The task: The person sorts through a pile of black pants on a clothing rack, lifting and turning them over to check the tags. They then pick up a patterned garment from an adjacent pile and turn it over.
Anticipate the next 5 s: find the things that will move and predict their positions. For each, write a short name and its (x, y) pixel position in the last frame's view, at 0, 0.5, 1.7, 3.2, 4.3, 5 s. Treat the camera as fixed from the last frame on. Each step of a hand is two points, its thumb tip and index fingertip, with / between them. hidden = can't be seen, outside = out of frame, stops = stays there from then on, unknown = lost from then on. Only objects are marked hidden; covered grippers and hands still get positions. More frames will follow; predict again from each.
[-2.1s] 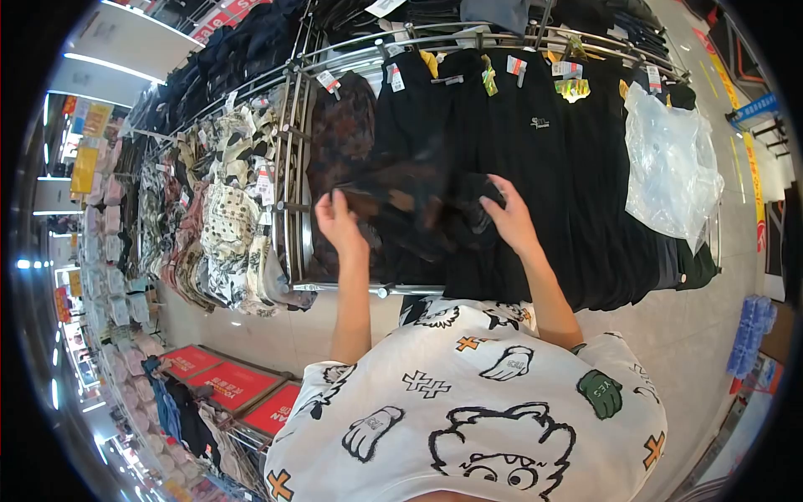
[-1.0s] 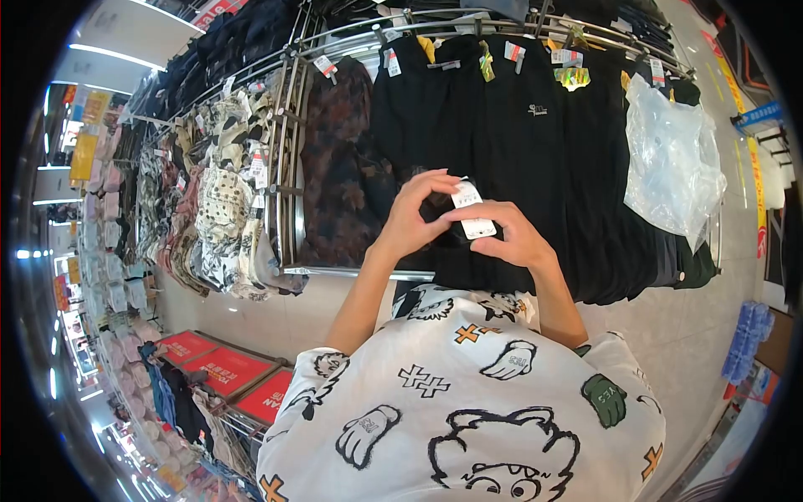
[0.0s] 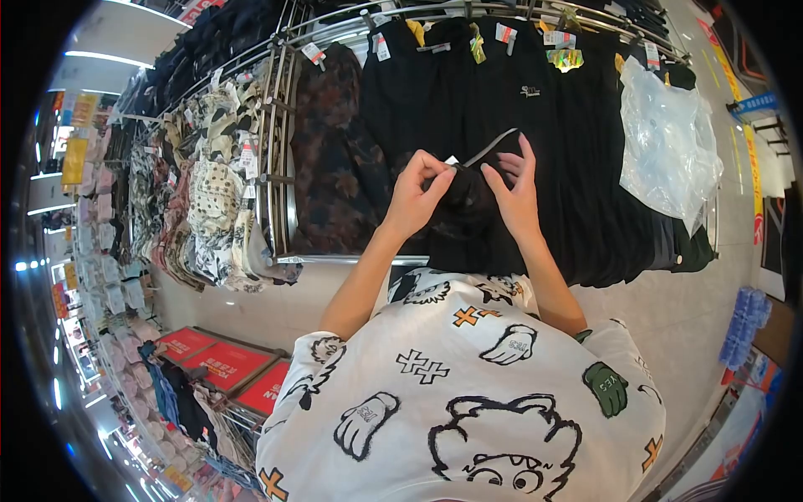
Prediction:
dark floral patterned pants: (458, 207) (460, 213) (487, 154) (474, 197) (415, 154) (334, 155)
left hand: (451, 175)/(442, 175) (455, 210)/(452, 194) (455, 139)/(434, 125) (438, 180)/(439, 153) (373, 285)/(385, 270) (313, 248)/(307, 228)
right hand: (484, 170)/(514, 138) (482, 204)/(479, 191) (562, 84)/(561, 78) (479, 206)/(477, 167) (432, 42)/(442, 38) (318, 49)/(327, 44)

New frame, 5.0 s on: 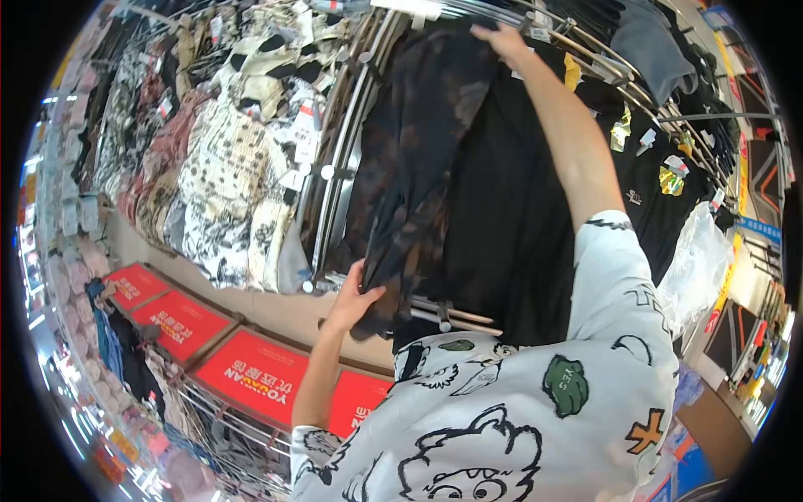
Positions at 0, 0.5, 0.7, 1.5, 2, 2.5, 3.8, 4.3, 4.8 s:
black pants with white logo: (615, 207) (615, 207) (615, 207) (615, 207) (615, 207) (633, 254) (630, 290) (636, 326) (649, 288)
left hand: (380, 290)/(371, 257) (375, 249)/(377, 229) (393, 247)/(390, 220) (413, 258)/(409, 222) (415, 254)/(407, 220) (435, 238)/(423, 212) (612, 241)/(612, 235) (640, 199)/(629, 170) (586, 356)/(590, 349)
right hand: (469, 28)/(475, 25) (478, 34)/(490, 27) (461, 68)/(457, 51) (600, 119)/(617, 83) (638, 155)/(654, 125) (662, 185)/(671, 157) (674, 296)/(682, 275) (666, 342)/(664, 331) (739, 227)/(741, 208)

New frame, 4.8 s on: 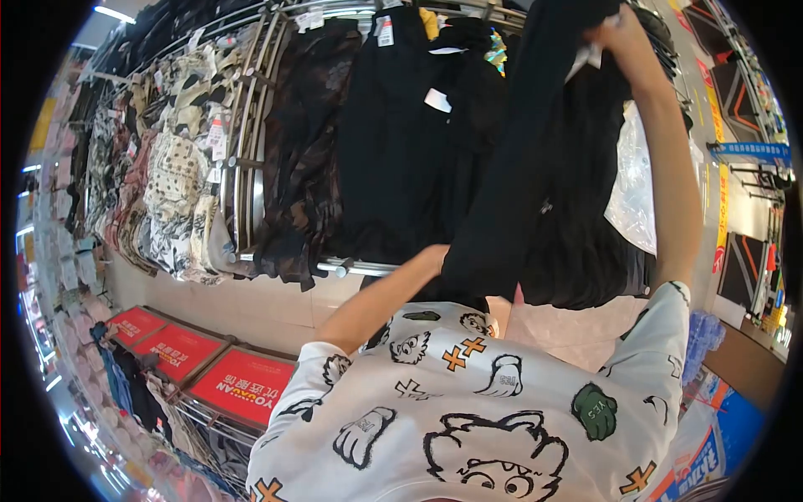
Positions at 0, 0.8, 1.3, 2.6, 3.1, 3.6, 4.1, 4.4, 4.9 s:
black pants with white logo: (517, 157) (400, 157) (375, 150) (367, 150) (379, 139) (376, 136) (372, 145) stops
black pants with red and white price tag: (445, 163) (445, 163) (445, 163) (445, 163) (445, 163) (445, 163) (445, 163) (445, 163) (438, 220)
left hand: (495, 275)/(508, 271) (360, 267)/(346, 231) (355, 228)/(342, 204) (389, 235)/(372, 209) (418, 238)/(417, 215) (361, 264)/(349, 258) (341, 271)/(332, 266) (348, 251)/(338, 241) (425, 205)/(408, 181)
right hand: (579, 22)/(574, 6) (405, 50)/(401, 25) (407, 32)/(412, 15) (386, 64)/(383, 47) (396, 17)/(413, 5) (383, 36)/(383, 22) (478, 79)/(487, 53) (486, 102)/(496, 77) (441, 249)/(433, 228)

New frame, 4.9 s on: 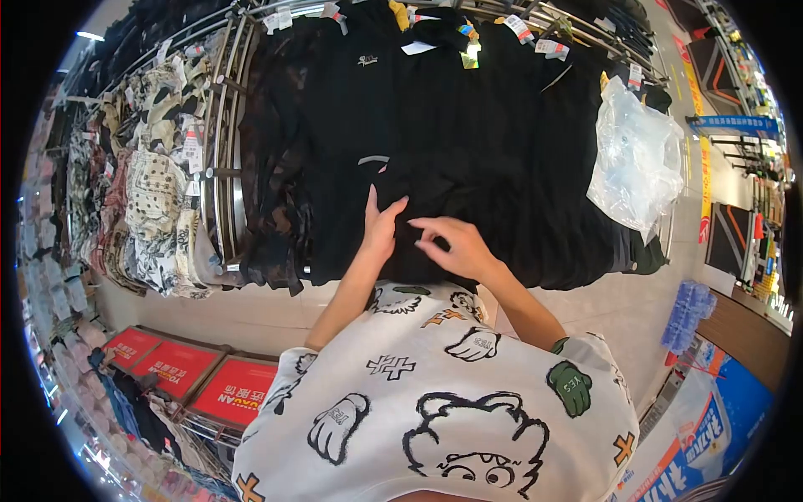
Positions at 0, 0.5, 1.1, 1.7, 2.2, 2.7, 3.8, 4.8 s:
black pants with red and white price tag: (420, 213) (410, 239) (417, 164) (441, 140) (337, 150) (287, 177) (275, 149) (275, 149)
left hand: (406, 200)/(388, 177) (403, 239)/(398, 193) (354, 169)/(380, 157) (442, 236)/(467, 242) (295, 209)/(324, 188) (270, 282)/(275, 267) (288, 221)/(281, 198) (489, 241)/(485, 215)
right hand: (426, 244)/(417, 224) (417, 252)/(411, 166) (387, 157)/(389, 133) outside outside (298, 64)/(297, 62) (370, 149)/(380, 116) (585, 93)/(601, 88)

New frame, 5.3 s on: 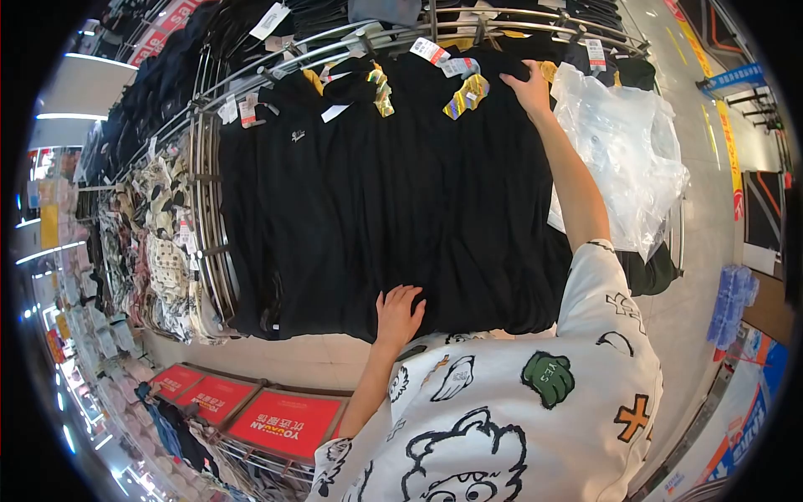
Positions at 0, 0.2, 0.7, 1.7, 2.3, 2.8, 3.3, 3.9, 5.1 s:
black pants with gold holographic tag: (489, 182) (490, 184) (457, 206) (435, 188) (425, 185) (309, 220) (249, 228) (250, 234) (247, 225)
left hand: (422, 304)/(418, 290) (423, 305)/(418, 291) (410, 208)/(414, 197) (418, 298)/(400, 269) (413, 314)/(404, 274) (271, 336)/(267, 307) (223, 335)/(224, 308) (232, 327)/(234, 315) (328, 291)/(321, 262)
right hand: (500, 75)/(516, 64) (506, 81)/(521, 68) (463, 97)/(445, 92) (403, 59)/(408, 48) (394, 39)/(403, 30) (326, 61)/(334, 51) (223, 111)/(233, 96) (212, 147)/(204, 128) (346, 248)/(342, 222)

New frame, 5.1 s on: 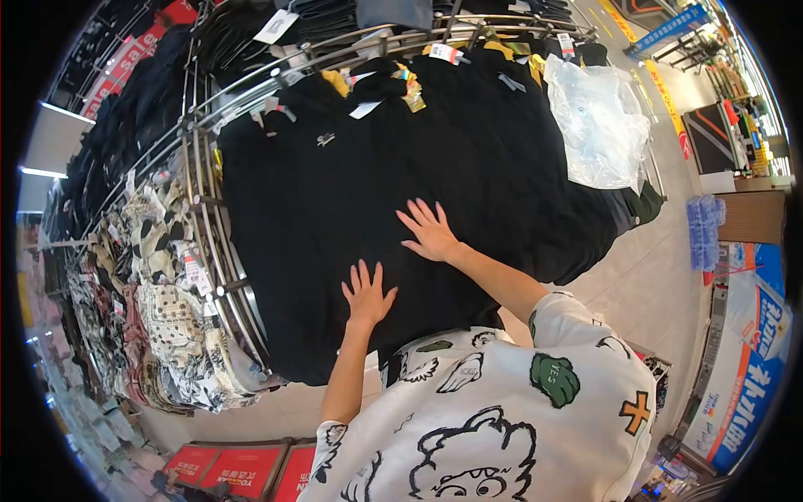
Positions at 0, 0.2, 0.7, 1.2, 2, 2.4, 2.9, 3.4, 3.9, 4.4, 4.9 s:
black pants with gray security tag: (527, 176) (527, 176) (513, 171) (503, 162) (501, 161) (513, 152) (550, 135) (570, 148) (477, 185) (315, 232) (341, 200)
left hand: (393, 292)/(376, 264) (395, 289)/(376, 266) (463, 258)/(448, 242) (460, 239)/(448, 228) (513, 176)/(497, 168) (542, 195)/(524, 195) (574, 193)/(568, 183) (579, 238)/(586, 239) (467, 323)/(487, 299) (328, 350)/(327, 324) (355, 316)/(337, 288)
right hand: (407, 239)/(401, 212) (435, 171)/(433, 164) (507, 83)/(517, 67) (509, 63)/(512, 58) (479, 89)/(473, 63) (486, 43)/(493, 31) (572, 25)/(558, 20) outside (483, 43)/(480, 33) (296, 98)/(294, 92) (287, 76)/(293, 55)

